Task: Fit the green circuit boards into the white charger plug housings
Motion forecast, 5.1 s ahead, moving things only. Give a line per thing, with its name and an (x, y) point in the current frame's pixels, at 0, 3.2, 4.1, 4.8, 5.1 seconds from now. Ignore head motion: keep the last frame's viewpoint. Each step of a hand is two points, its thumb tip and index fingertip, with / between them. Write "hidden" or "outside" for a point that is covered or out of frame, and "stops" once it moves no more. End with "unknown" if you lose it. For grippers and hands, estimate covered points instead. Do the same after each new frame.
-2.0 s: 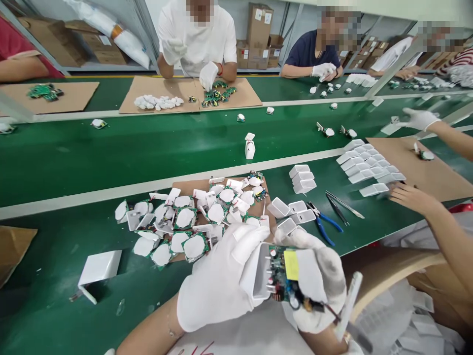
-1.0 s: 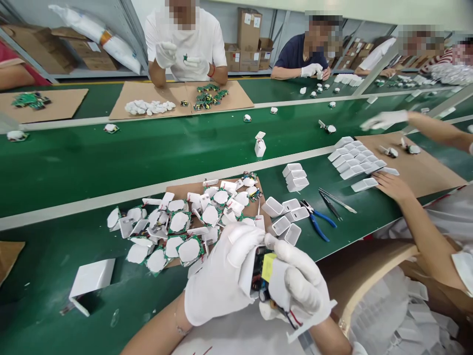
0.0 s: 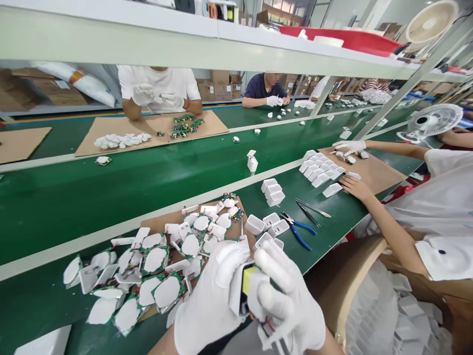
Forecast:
white charger plug housing: (239, 289) hidden (207, 257) (200, 265) (197, 260)
green circuit board with wired white cover: (253, 291) hidden (211, 257) (203, 265) (200, 260)
right hand: (261, 333)/(252, 295) (244, 240)/(240, 250) (225, 247)/(220, 256) (210, 265)/(202, 212) (224, 264)/(210, 270)

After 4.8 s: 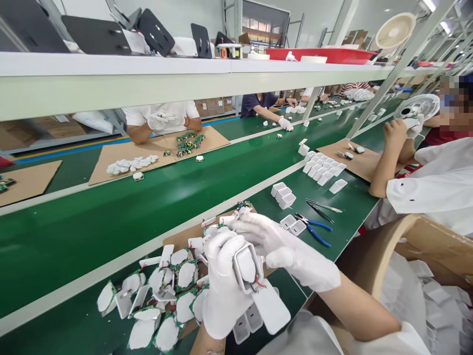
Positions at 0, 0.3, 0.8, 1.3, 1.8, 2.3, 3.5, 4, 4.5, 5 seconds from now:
white charger plug housing: (245, 267) (241, 263) (242, 259) (242, 262) (239, 259) (239, 259) hidden hidden (246, 244) (240, 248)
green circuit board with wired white cover: (248, 267) (243, 263) (244, 259) (244, 261) (241, 258) (241, 257) hidden hidden (246, 244) (240, 247)
left hand: (250, 256)/(240, 240) (244, 249)/(234, 238) (237, 244)/(237, 236) (243, 256)/(237, 237) (241, 250)/(233, 233) (240, 255)/(232, 232) unknown
right hand: (258, 264)/(237, 219) (264, 265)/(254, 270) (258, 255)/(261, 264) (256, 237)/(258, 245) (261, 260)/(245, 244) (265, 254)/(254, 255) (278, 218)/(273, 224) (295, 220)/(284, 211) (252, 216)/(226, 220) (242, 229)/(228, 213)

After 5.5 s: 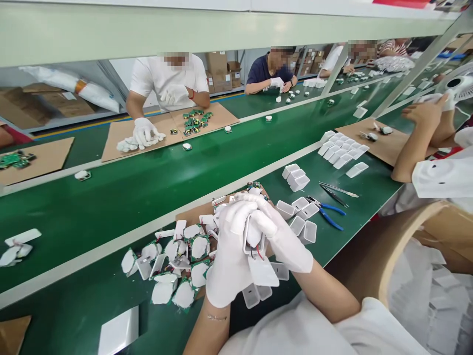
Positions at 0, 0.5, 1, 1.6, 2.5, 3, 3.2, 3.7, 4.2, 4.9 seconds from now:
white charger plug housing: hidden hidden hidden hidden (333, 269) (308, 238) (312, 239) (302, 236) hidden (313, 253)
left hand: (251, 229)/(254, 205) (263, 247)/(259, 215) (262, 254)/(260, 216) (259, 254)/(260, 219) (249, 229)/(254, 213) (245, 230)/(249, 217) (245, 226)/(252, 216) (246, 223)/(256, 210) (249, 236)/(251, 209) (248, 231)/(254, 210)
right hand: (254, 209)/(235, 195) (243, 246)/(247, 192) (241, 257)/(240, 201) (248, 240)/(241, 206) (263, 236)/(241, 198) (264, 223)/(243, 197) (262, 224)/(241, 198) (248, 247)/(241, 196) (242, 253)/(242, 198) (250, 230)/(241, 200)

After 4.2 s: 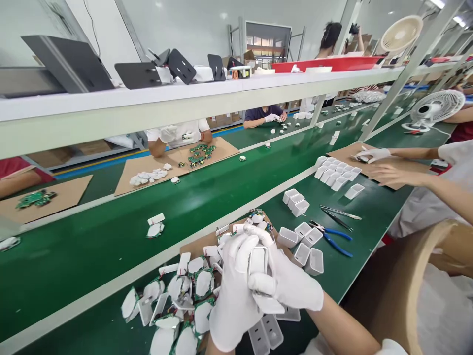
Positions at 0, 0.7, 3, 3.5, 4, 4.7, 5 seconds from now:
white charger plug housing: (257, 268) (290, 271) (185, 221) (192, 233) stops
green circuit board with wired white cover: (257, 266) (308, 276) (184, 215) (189, 226) stops
left hand: (253, 265)/(252, 237) (251, 260)/(256, 239) (186, 210)/(179, 211) (269, 272)/(267, 261) (275, 308)/(266, 298) (262, 268)/(268, 269) (266, 269)/(273, 271)
right hand: (247, 284)/(245, 226) (253, 259)/(244, 229) unknown

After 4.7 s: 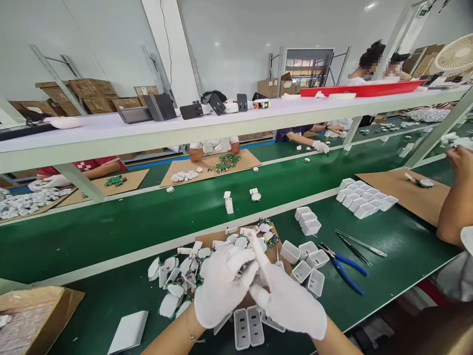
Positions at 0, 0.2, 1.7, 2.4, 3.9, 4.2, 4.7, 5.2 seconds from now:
left hand: (249, 259)/(253, 261) (252, 261)/(257, 264) (235, 232)/(266, 229) (251, 236)/(279, 230) unknown
right hand: (252, 287)/(247, 240) (254, 282)/(244, 249) (309, 249)/(281, 258) (314, 259)/(289, 261) (322, 301)/(333, 284) (321, 303)/(329, 283) (318, 301)/(327, 281) (333, 298)/(340, 281)

